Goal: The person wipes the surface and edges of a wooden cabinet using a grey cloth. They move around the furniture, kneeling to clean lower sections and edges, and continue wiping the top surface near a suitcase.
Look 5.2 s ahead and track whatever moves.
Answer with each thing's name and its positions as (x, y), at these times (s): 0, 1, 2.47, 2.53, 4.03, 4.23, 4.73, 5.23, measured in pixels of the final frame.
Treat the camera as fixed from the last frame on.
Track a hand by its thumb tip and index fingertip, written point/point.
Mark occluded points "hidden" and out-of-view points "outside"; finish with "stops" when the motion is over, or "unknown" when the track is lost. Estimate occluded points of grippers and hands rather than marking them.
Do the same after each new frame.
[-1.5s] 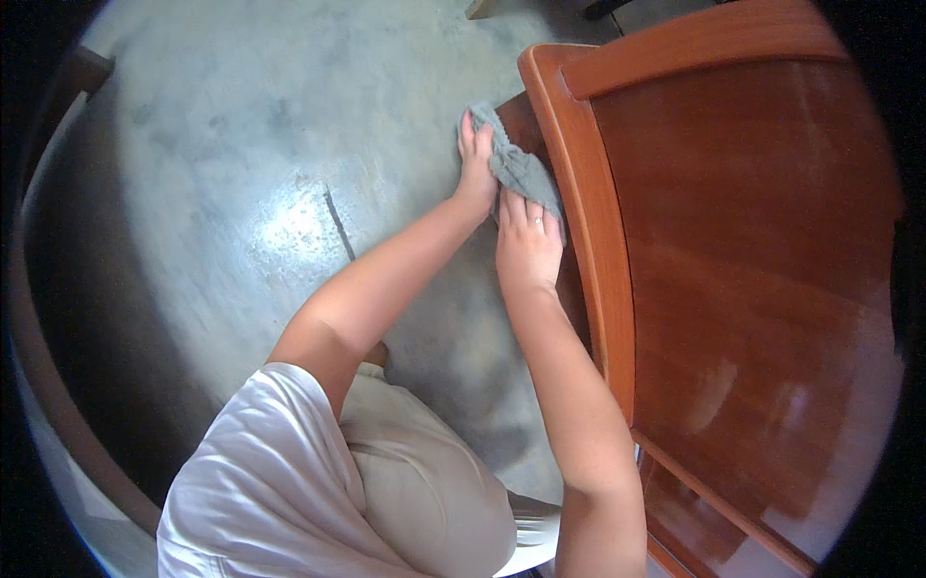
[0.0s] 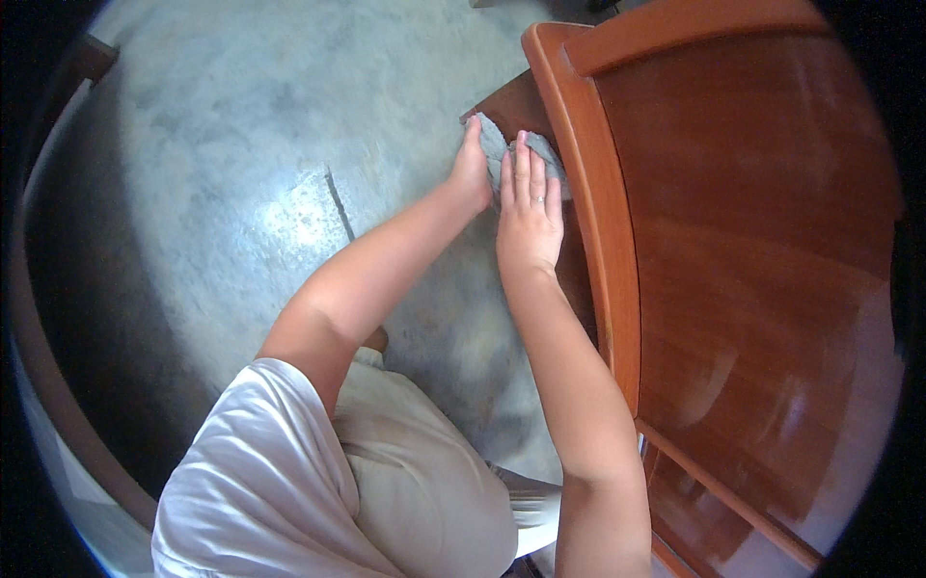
grey cloth: (506, 152) (581, 300) (511, 151) (516, 171) (587, 214) (581, 146) (610, 437) hidden
left hand: (476, 121)/(503, 124) (529, 270)/(535, 267) (486, 143)/(511, 152) (489, 155)/(521, 172) (573, 213)/(590, 184) (562, 147)/(566, 102) (588, 377)/(563, 346) unknown
right hand: (517, 206)/(513, 157) (598, 345)/(619, 308) (520, 214)/(519, 169) (520, 235)/(521, 188) (574, 289)/(586, 247) (571, 232)/(576, 186) (648, 501)/(662, 461) unknown

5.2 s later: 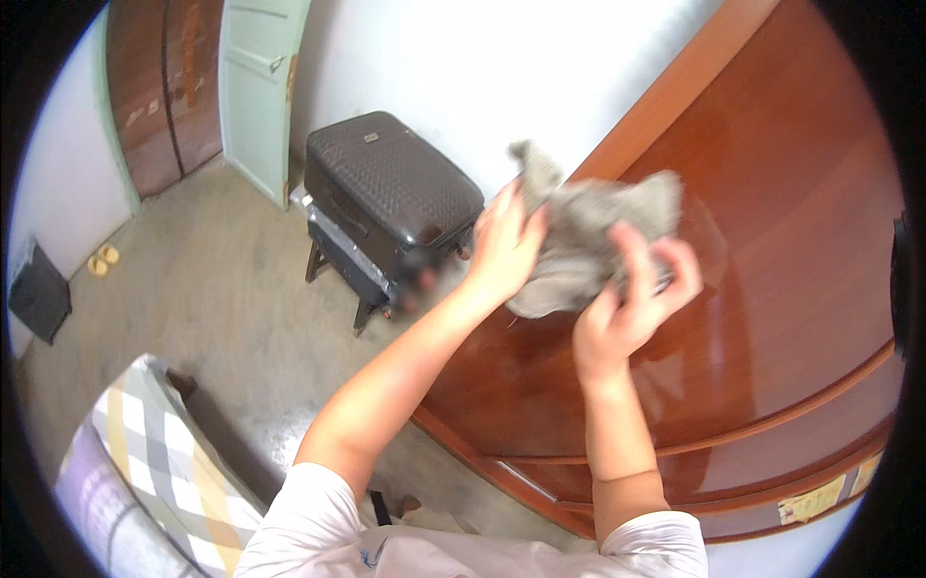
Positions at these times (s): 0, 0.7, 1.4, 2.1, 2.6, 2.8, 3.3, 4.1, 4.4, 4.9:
grey cloth: (586, 234) (492, 278) (739, 23) hidden (754, 43) (706, 76) (698, 71) (589, 27) (578, 73) (534, 112)
left hand: (540, 213)/(533, 178) (496, 291)/(505, 264) (739, 46)/(736, 14) unknown
right hand: (622, 280)/(620, 232) (458, 309)/(496, 282) (748, 12)/outside unknown

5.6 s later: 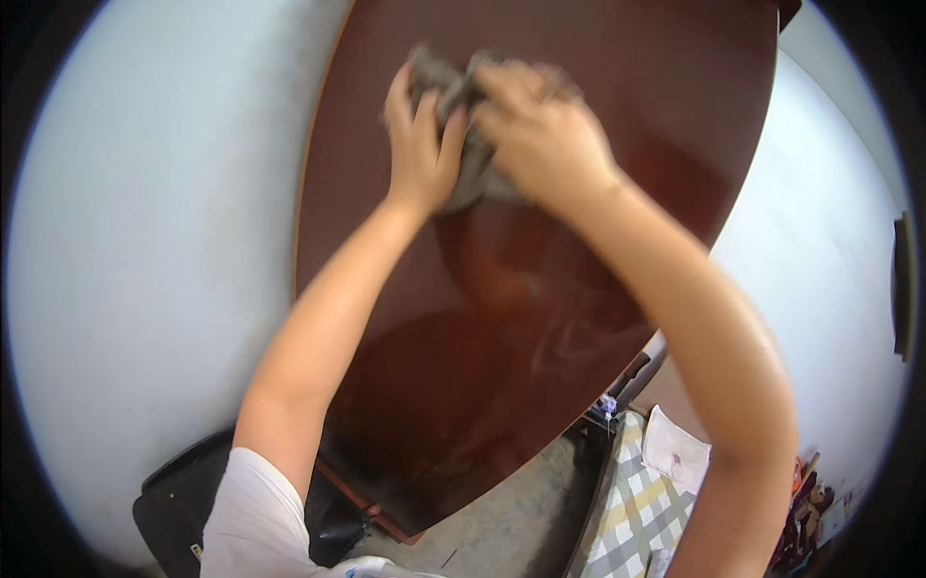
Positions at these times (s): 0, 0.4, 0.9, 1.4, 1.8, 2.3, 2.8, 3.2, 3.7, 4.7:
grey cloth: (470, 130) (702, 101) (524, 393) (674, 237) (486, 429) (475, 443) (435, 258) (316, 272) (329, 401) (489, 443)
left hand: (451, 114)/(435, 83) (705, 42)/outside (517, 447)/(520, 383) (692, 227)/(664, 128) (503, 465)/(480, 402) (478, 459)/(462, 424) (440, 274)/(420, 224) (320, 278)/(294, 262) (340, 392)/(319, 386) (496, 474)/(496, 445)
right hand: (494, 136)/(483, 114) (729, 63)/(734, 20) (539, 439)/(532, 405) (697, 207)/(697, 176) (479, 465)/(542, 425) (496, 468)/(527, 443) (451, 276)/(450, 224) (312, 270)/(303, 235) (329, 414)/(317, 390) (493, 480)/(499, 458)

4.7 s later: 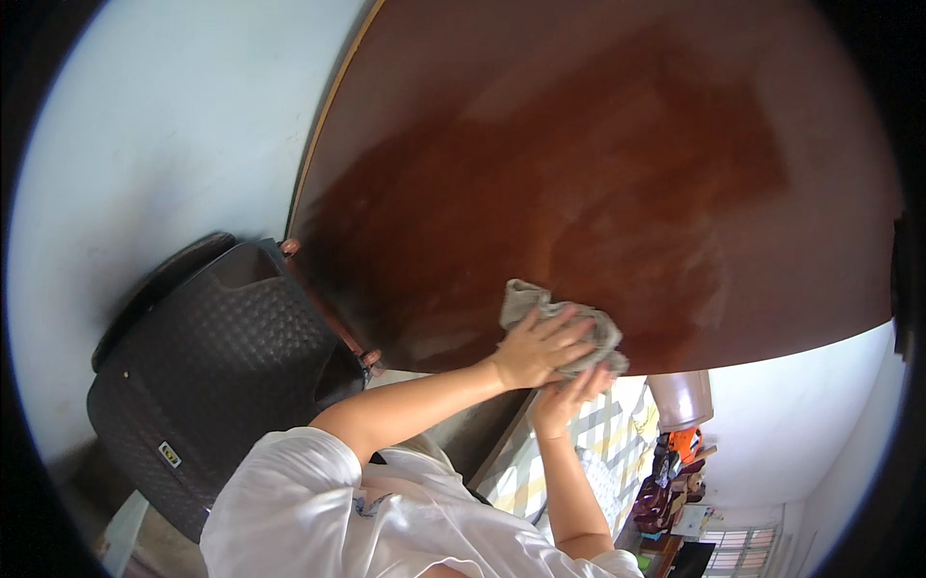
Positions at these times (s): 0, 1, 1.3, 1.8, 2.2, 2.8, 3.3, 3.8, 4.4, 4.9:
grey cloth: (572, 329) (428, 256) (418, 322) (393, 308) (402, 317) (446, 340) (409, 282) (379, 305) (339, 257) (322, 278)
left hand: (566, 364)/(584, 336) (461, 269)/(413, 247) (439, 319)/(407, 308) (406, 302)/(380, 281) (408, 321)/(385, 294) (455, 343)/(432, 310) (429, 285)/(412, 259) (388, 295)/(388, 283) (337, 227)/(336, 212) (329, 267)/(326, 254)
right hand: (560, 370)/(586, 354) (436, 283)/(438, 241) (422, 348)/(416, 318) (407, 348)/(399, 328) (403, 352)/(404, 334) (456, 363)/(460, 356) (421, 377)/(412, 372) (424, 363)/(411, 364) (427, 366)/(415, 366) (416, 366)/(414, 361)

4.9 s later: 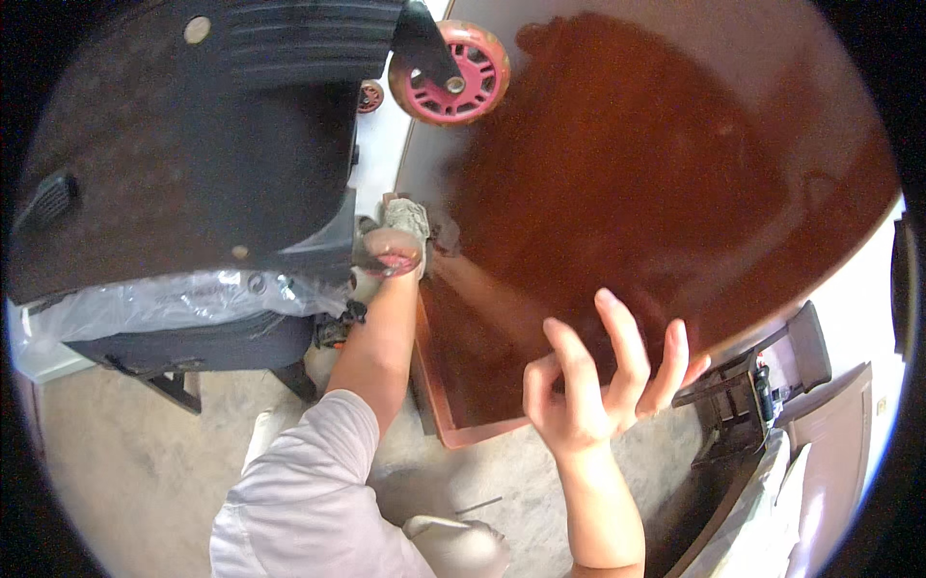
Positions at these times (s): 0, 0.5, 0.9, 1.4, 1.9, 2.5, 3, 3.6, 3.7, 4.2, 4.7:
grey cloth: (407, 221) (444, 372) (504, 348) (747, 316) (479, 401) (440, 321) (731, 244) (411, 253) (405, 250) (414, 286) (435, 324)
left hand: (424, 201)/(427, 183) (440, 346)/(438, 322) (572, 343)/(558, 276) (734, 319)/(760, 134) (508, 414)/(477, 368) (458, 345)/(435, 297) (776, 160)/(775, 168) (416, 253)/(406, 244) (408, 253)/(388, 239) (413, 266)/(398, 245) (444, 324)/(432, 308)
right hand: (553, 353)/(554, 326) (566, 363)/(553, 324) (571, 425)/(628, 369) (722, 479)/(744, 422) (581, 452)/(600, 439) (551, 450)/(557, 447) (563, 452)/(567, 449) (481, 432)/(543, 399) (481, 434)/(545, 402) (488, 415)/(550, 430) (488, 408)/(550, 417)

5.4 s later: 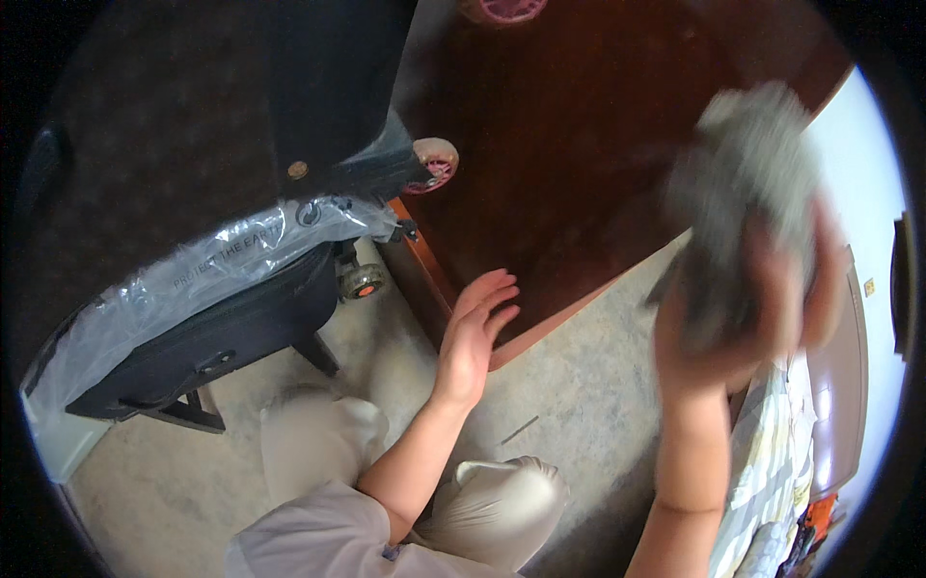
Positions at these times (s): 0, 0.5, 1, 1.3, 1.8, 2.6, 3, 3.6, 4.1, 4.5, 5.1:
grey cloth: (741, 202) (458, 216) (370, 160) (405, 224) (476, 351) (606, 281) (527, 348) (573, 306) (459, 383) (437, 374) hidden
left hand: (481, 308)/(501, 273) (433, 328)/(422, 312) (380, 377)/(375, 362) (385, 363)/(381, 351) (442, 324)/(428, 296) (465, 365)/(452, 324) (456, 375)/(445, 331) (442, 382)/(417, 334) (453, 377)/(431, 345) (405, 352)/(417, 352) (376, 199)/(392, 201)
right hand: (678, 239)/(692, 204) (432, 233)/(423, 208) (354, 184)/(348, 162) (376, 228)/(378, 218) (472, 386)/(468, 368) (607, 286)/(618, 272) (504, 367)/(532, 349) (567, 304)/(574, 309) (459, 396)/(472, 378) (474, 412)/(466, 389) (459, 379)/(453, 360)

